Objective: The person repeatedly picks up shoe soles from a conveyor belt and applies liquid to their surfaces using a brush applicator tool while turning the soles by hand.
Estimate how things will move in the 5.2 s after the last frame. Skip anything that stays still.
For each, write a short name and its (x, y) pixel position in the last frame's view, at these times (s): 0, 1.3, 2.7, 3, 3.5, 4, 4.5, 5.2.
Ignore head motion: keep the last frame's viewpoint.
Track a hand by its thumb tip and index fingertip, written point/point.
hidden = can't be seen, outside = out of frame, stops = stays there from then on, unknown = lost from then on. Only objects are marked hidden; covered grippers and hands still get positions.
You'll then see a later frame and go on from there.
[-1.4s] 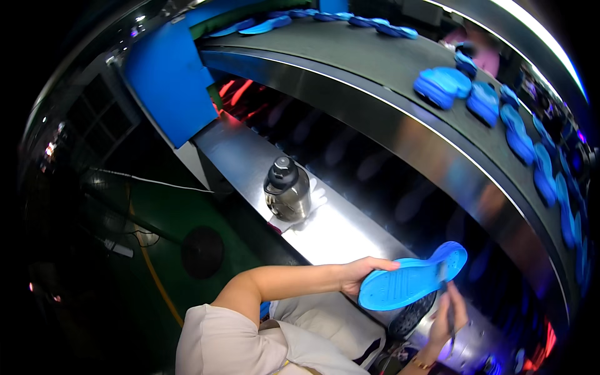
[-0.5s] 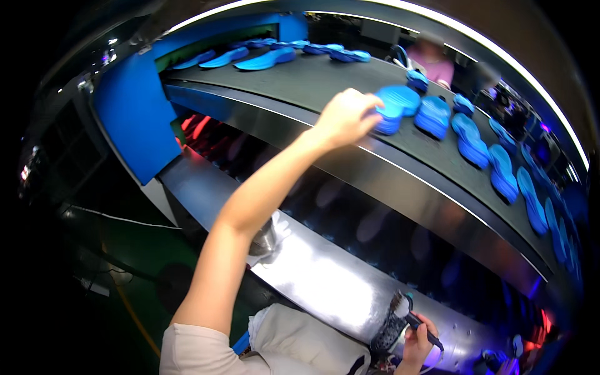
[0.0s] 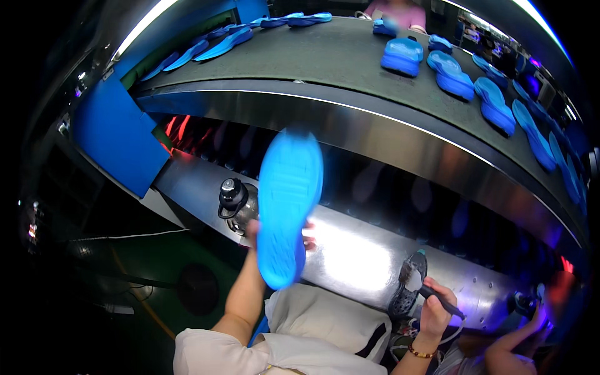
black-handled brush applicator: (434, 295) (417, 269) (407, 300) (415, 315) (430, 311) (430, 306) (389, 334) (432, 303)
blue shoe sole: (288, 208) (383, 260) (436, 215) (430, 265) (408, 271) (388, 232) (380, 246) (428, 222)
left hand: (251, 223)/(303, 207) (348, 224)/(392, 234) (379, 231)/(406, 225) (404, 245)/(415, 256) (393, 248)/(394, 263) (346, 187)/(384, 211) (344, 201)/(394, 217) (357, 151)/(424, 170)
right hand: (431, 300)/(433, 283) (397, 286)/(396, 273) (399, 307)/(402, 291) (403, 319)/(404, 308) (421, 315)/(419, 304) (418, 315)/(427, 297) (385, 323)/(385, 314) (423, 316)/(428, 302)

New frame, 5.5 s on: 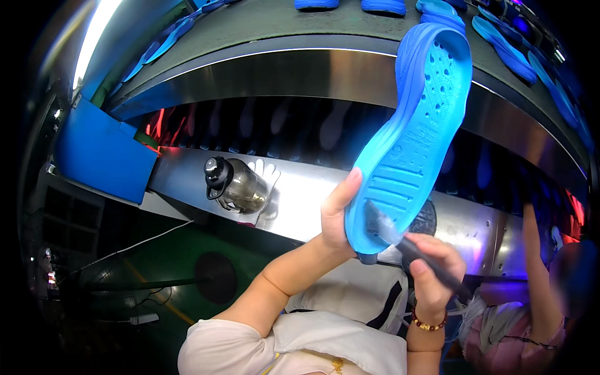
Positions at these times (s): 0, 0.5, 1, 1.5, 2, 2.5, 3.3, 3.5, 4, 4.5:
black-handled brush applicator: (414, 253) (421, 252) (419, 269) (446, 261) (441, 215) (447, 181) (460, 246) (459, 242) (442, 238) (446, 254)
blue shoe sole: (411, 141) (417, 136) (428, 207) (399, 232) (408, 202) (380, 191) (367, 159) (248, 51) (188, 27) (188, 27)
blue shoe sole: (317, 4) (317, 4) (317, 4) (317, 4) (317, 4) (317, 4) (317, 4) (317, 4) outside outside
left hand: (353, 166)/(402, 162) (346, 148)/(393, 147) (398, 169)/(419, 191) (389, 202)/(391, 216) (393, 194)/(401, 204) (362, 178)/(381, 187) (274, 170)/(315, 159) (170, 80)/(221, 47) outside (386, 19)/(380, 8)
right hand: (417, 263)/(422, 242) (413, 261)/(417, 244) (417, 272)/(412, 265) (436, 274)/(429, 265) (415, 210)/(414, 218) (442, 175)/(438, 173) (488, 247)/(472, 236) (478, 241)/(459, 230) (465, 239)/(447, 227) (462, 263)/(453, 250)

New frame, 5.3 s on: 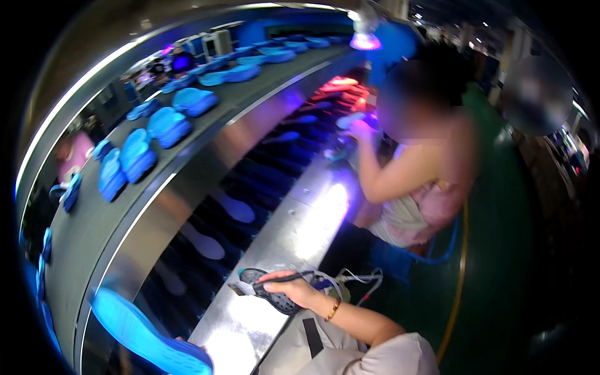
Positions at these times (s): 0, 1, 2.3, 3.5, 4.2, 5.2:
black-handled brush applicator: (270, 282) (232, 282) (238, 315) (252, 330) (276, 328) (239, 306)
blue shoe sole: (150, 336) (242, 323) (194, 323) (173, 282) (247, 327) (235, 324)
left hand: (168, 342)/(185, 326) (209, 333)/(242, 304) (174, 349)/(194, 306) (176, 338)/(189, 306) (220, 333)/(241, 328) (189, 326)/(218, 298)
right hand: (266, 288)/(258, 282) (231, 284)/(224, 281) (246, 331)/(232, 329) (259, 339)/(244, 333) (279, 334)/(266, 338) (241, 316)/(233, 312)

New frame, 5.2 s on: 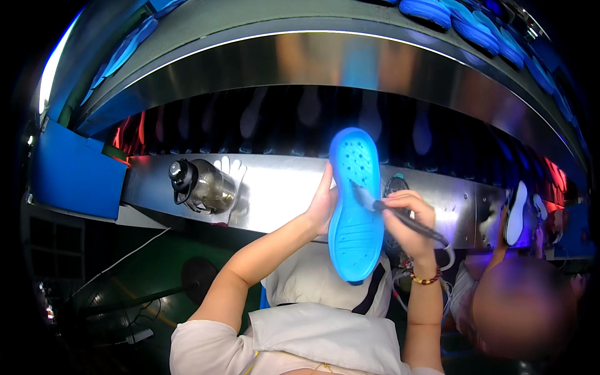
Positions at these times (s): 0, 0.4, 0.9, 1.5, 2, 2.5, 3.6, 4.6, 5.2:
black-handled brush applicator: (396, 212) (401, 215) (394, 260) (386, 235) (384, 241) (405, 259) (409, 210) (426, 215) (436, 224)
blue shoe sole: (355, 206) (346, 196) (317, 154) (367, 105) (385, 110) (389, 216) (384, 191) (151, 26) (151, 26)
left hand: (323, 161)/(371, 175) (303, 156)/(360, 159) (259, 121)/(331, 114) (304, 147)/(352, 136) (311, 131)/(361, 128) (369, 190)/(377, 206) (343, 179)/(363, 188) (135, 56)/(160, 35) outside
right hand: (385, 218)/(386, 208) (388, 228)/(388, 217) (386, 258)/(384, 247) (376, 249)/(383, 232) (378, 251)/(378, 239) (396, 271)/(385, 260) (403, 212)/(396, 201) (431, 217)/(424, 206) (431, 227)/(435, 210)

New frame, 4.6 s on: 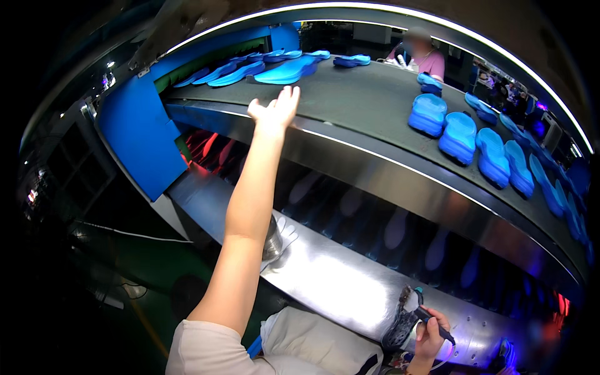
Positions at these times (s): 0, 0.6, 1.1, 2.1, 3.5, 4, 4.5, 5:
black-handled brush applicator: (428, 319) (434, 328) (430, 329) (383, 315) (408, 337) (405, 324) (394, 348) (412, 340)
blue shoe sole: (427, 113) (433, 124) (339, 248) (374, 279) (369, 252) (407, 250) (412, 312) (392, 312)
left hand: (265, 94)/(288, 88) (429, 127)/(416, 121) (325, 260)/(353, 248) (353, 258)/(386, 274) (330, 229)/(386, 239) (358, 260)/(399, 267) (401, 293)/(405, 307) (385, 292)/(383, 305)
right hand: (432, 321)/(430, 312) (429, 329)/(437, 317) (424, 329)/(428, 319) (375, 329)/(377, 323) (398, 338)/(402, 328) (407, 332)/(409, 320) (388, 353)/(389, 344) (403, 346)/(403, 338)

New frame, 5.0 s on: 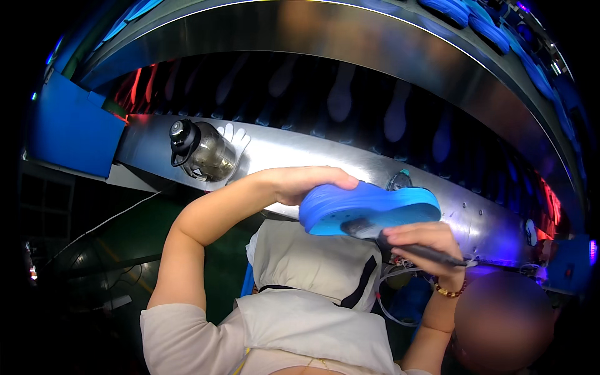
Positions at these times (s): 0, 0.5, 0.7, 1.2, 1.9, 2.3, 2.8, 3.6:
black-handled brush applicator: (403, 244) (417, 256) (396, 207) (382, 226) (404, 225) (378, 259) (373, 284) (430, 243)
blue shoe sole: (369, 209) (343, 175) (344, 184) (346, 175) (414, 116) (406, 109) (417, 141) (369, 201)
left hand: (352, 184)/(357, 200) (299, 130)/(336, 146) (309, 138)/(367, 151) (300, 130)/(367, 140) (329, 140)/(381, 134) (329, 130)/(379, 127) (351, 120)/(397, 133) (361, 182)/(370, 194)
right hand: (393, 253)/(391, 243) (398, 255)/(400, 240) (383, 209)/(386, 197) (371, 236)/(372, 224) (401, 245)/(405, 224) (382, 260)/(387, 244) (372, 282)/(371, 271) (418, 251)/(414, 237)

